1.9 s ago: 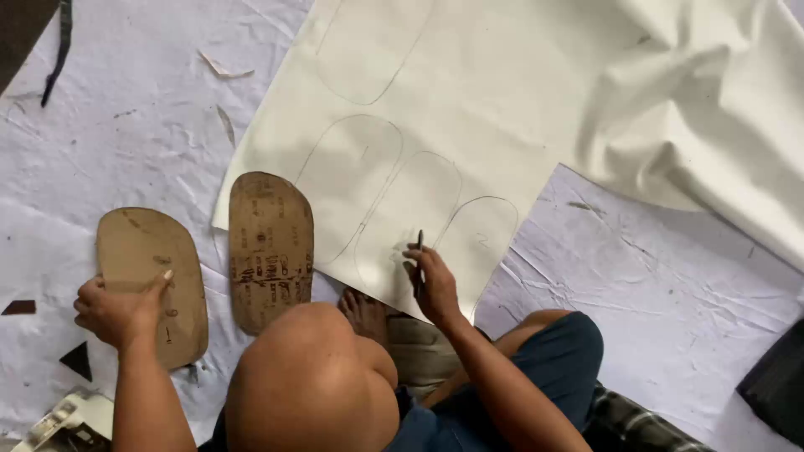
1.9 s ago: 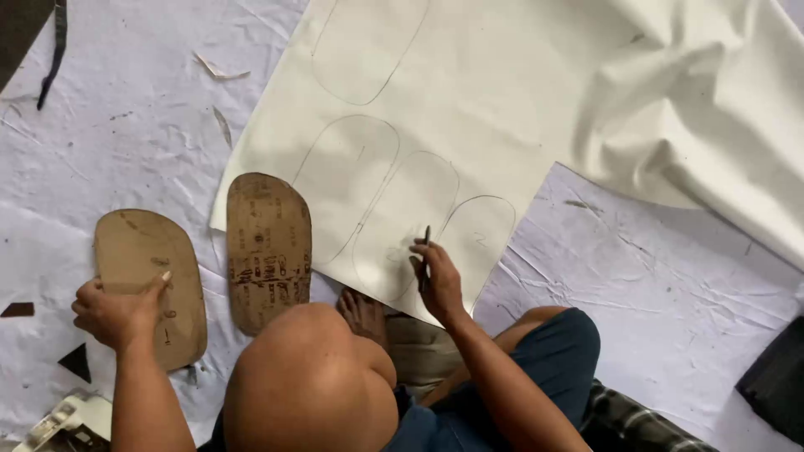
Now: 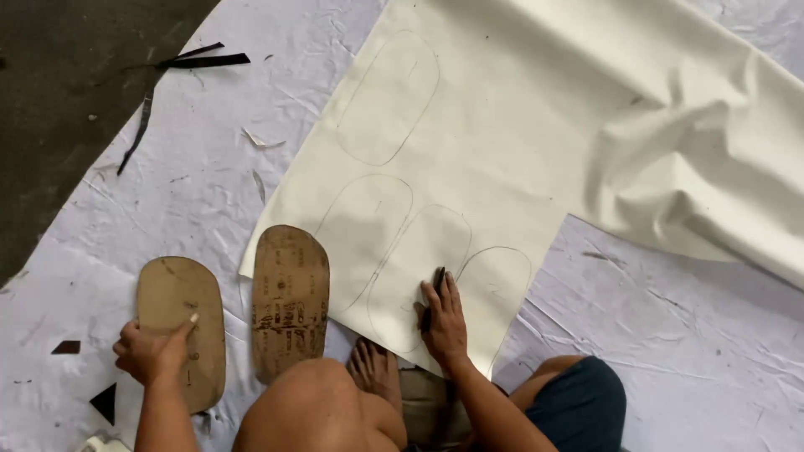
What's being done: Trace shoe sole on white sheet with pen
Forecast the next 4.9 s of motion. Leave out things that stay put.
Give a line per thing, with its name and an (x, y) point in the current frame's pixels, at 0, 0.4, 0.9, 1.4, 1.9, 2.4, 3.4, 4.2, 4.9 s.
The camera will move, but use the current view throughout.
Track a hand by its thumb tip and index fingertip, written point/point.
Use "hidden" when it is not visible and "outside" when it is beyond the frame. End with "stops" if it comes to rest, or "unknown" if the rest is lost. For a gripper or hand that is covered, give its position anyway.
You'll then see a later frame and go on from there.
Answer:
brown sole template with handwritten numbers: (182, 333) (191, 337) (425, 192) (441, 203) (490, 229) (489, 190) (483, 171) (443, 192) (331, 295)
brown sole template with black print: (290, 305) (290, 305) (290, 305) (290, 305) (296, 299) (290, 309) (224, 298) (299, 324) (364, 245)
black pen: (433, 295) (432, 297) (483, 279) (508, 246) (541, 262) (535, 222) (524, 205) (503, 230) (458, 274)
left hand: (194, 313)/(135, 318) (160, 323)/(139, 326) (378, 174)/(379, 168) (407, 177)/(410, 174) (307, 270)/(253, 242) (289, 282)/(240, 254) (175, 257)/(169, 242) (278, 266)/(281, 255) (308, 213)/(306, 197)
right hand: (418, 302)/(422, 281) (420, 305)/(423, 282) (462, 261)/(460, 248) (481, 231)/(477, 222) (514, 245)/(520, 235) (516, 207)/(518, 197) (506, 191)/(510, 183) (484, 215)/(485, 199) (434, 265)/(430, 251)

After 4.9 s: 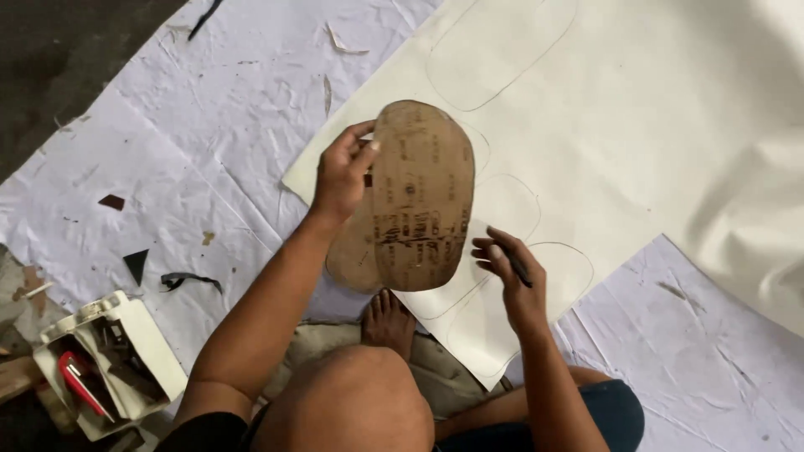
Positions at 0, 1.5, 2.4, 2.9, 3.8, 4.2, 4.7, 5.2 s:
brown sole template with black print: (422, 196) (581, 97) (581, 95) (576, 92) (568, 88) (570, 80) (665, 33) (594, 80)
black pen: (515, 264) (605, 152) (609, 144) (607, 138) (597, 134) (600, 127) (678, 99) (633, 120)
left hand: (375, 140)/(378, 122) (449, 153)/(443, 101) (444, 143)/(442, 104) (441, 143)/(441, 105) (436, 146)/(435, 107) (439, 138)/(438, 106) (481, 120)/(485, 87) (508, 106)/(504, 89)
right hand: (492, 245)/(492, 227) (585, 138)/(620, 127) (586, 135)/(628, 123) (591, 128)/(626, 119) (577, 126)/(610, 111) (577, 122)/(605, 108) (674, 85)/(699, 72) (636, 108)/(630, 107)

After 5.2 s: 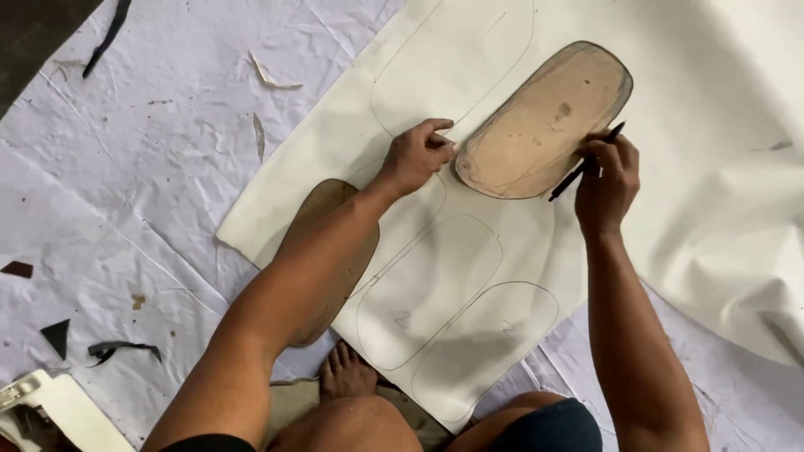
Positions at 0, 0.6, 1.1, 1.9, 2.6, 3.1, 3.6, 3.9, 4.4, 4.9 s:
brown sole template with black print: (544, 121) (528, 117) (530, 115) (529, 111) (526, 105) (523, 104) (515, 112) (523, 113) stops
black pen: (587, 162) (539, 192) (540, 193) (489, 117) (498, 114) (498, 112) (552, 57) (607, 32) (584, 33) (606, 123)
left hand: (455, 147)/(452, 124) (442, 156)/(447, 140) (464, 152)/(470, 135) (535, 183)/(529, 167) (541, 165)/(527, 150) (538, 166)/(523, 146) (519, 174)/(540, 131) (511, 169)/(538, 138) (532, 130)/(541, 99) (499, 169)/(552, 112)
right hand: (589, 147)/(583, 149) (532, 185)/(543, 174) (535, 188)/(548, 174) (467, 124)/(477, 125) (480, 122)/(479, 115) (476, 120)/(477, 113) (531, 64)/(531, 69) (596, 35)/(591, 35) (583, 32)/(588, 32) (598, 125)/(600, 122)

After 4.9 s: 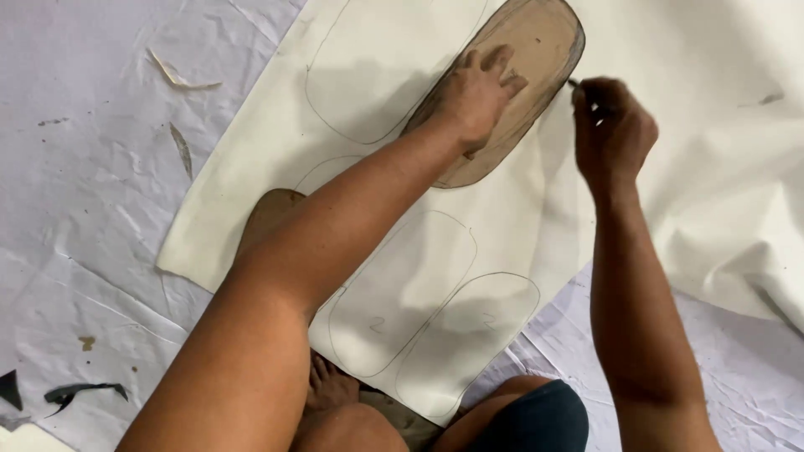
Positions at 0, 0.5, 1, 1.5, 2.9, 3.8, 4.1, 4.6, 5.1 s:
brown sole template with black print: (495, 90) (505, 83) (501, 95) (504, 91) (427, 157) (580, 144) (580, 146) (571, 163) (568, 168)
black pen: (585, 93) (431, 177) (471, 189) (451, 199) (543, 156) (605, 206) (607, 215) (608, 235) (595, 243)
left hand: (470, 151)/(525, 80) (464, 159)/(524, 75) (463, 163)/(526, 76) (463, 163)/(523, 79) (380, 113)/(375, 114) (500, 183)/(524, 132) (493, 185)/(523, 146) (483, 200)/(518, 165) (487, 199)/(506, 166)
right hand: (576, 96)/(578, 92) (419, 174)/(418, 166) (458, 190)/(454, 177) (443, 201)/(442, 188) (518, 141)/(507, 141) (578, 194)/(620, 181) (574, 206)/(616, 186) (576, 224)/(610, 205) (566, 233)/(603, 213)

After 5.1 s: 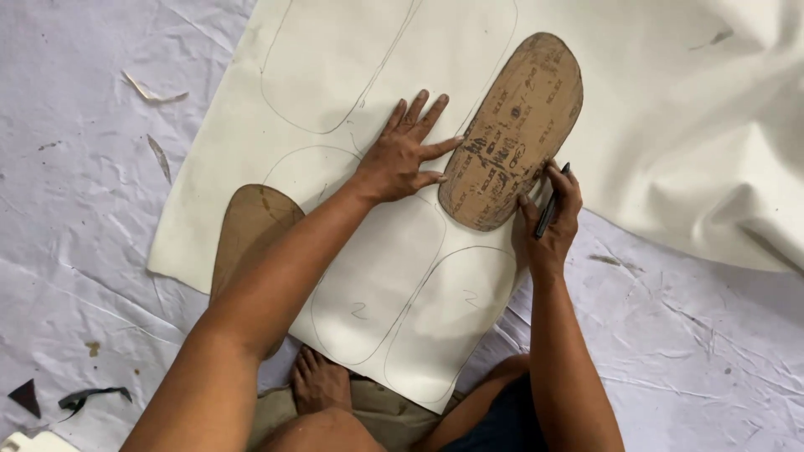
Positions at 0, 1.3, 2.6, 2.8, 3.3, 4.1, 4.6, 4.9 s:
brown sole template with black print: (513, 132) (514, 122) (514, 137) (511, 139) (512, 141) (525, 138) (345, 153) (272, 237)
black pen: (551, 201) (500, 114) (502, 241) (502, 214) (468, 225) (554, 187) (602, 150) (576, 109)
left hand: (447, 176)/(460, 142) (505, 198)/(515, 172) (485, 174)/(513, 161) (485, 156)/(513, 159) (486, 165)/(510, 160) (493, 181)/(477, 119) (319, 184)/(311, 167) (247, 268)/(248, 254)
right hand: (522, 195)/(554, 171) (480, 127)/(486, 125) (496, 237)/(500, 230) (489, 214)/(489, 200) (455, 223)/(457, 215) (544, 197)/(555, 168) (596, 138)/(590, 132) (569, 99)/(562, 100)

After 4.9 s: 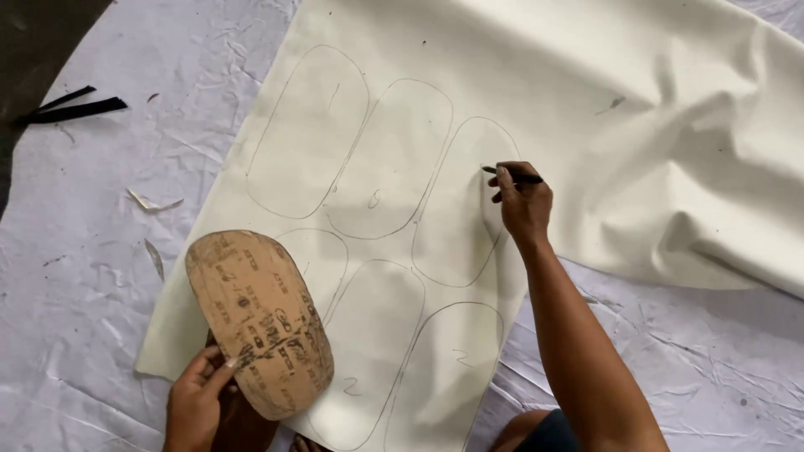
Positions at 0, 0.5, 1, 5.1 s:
brown sole template with black print: (260, 324) (398, 338) (495, 314) (473, 352)
black pen: (513, 175) (473, 320) (546, 366) (771, 418)
left hand: (235, 358)/(236, 344) (349, 376)/(357, 358) (229, 305)/(181, 287) unknown
right hand: (504, 168)/(500, 169) (464, 312)/(462, 296) (513, 337)/(527, 332) (688, 379)/(722, 370)

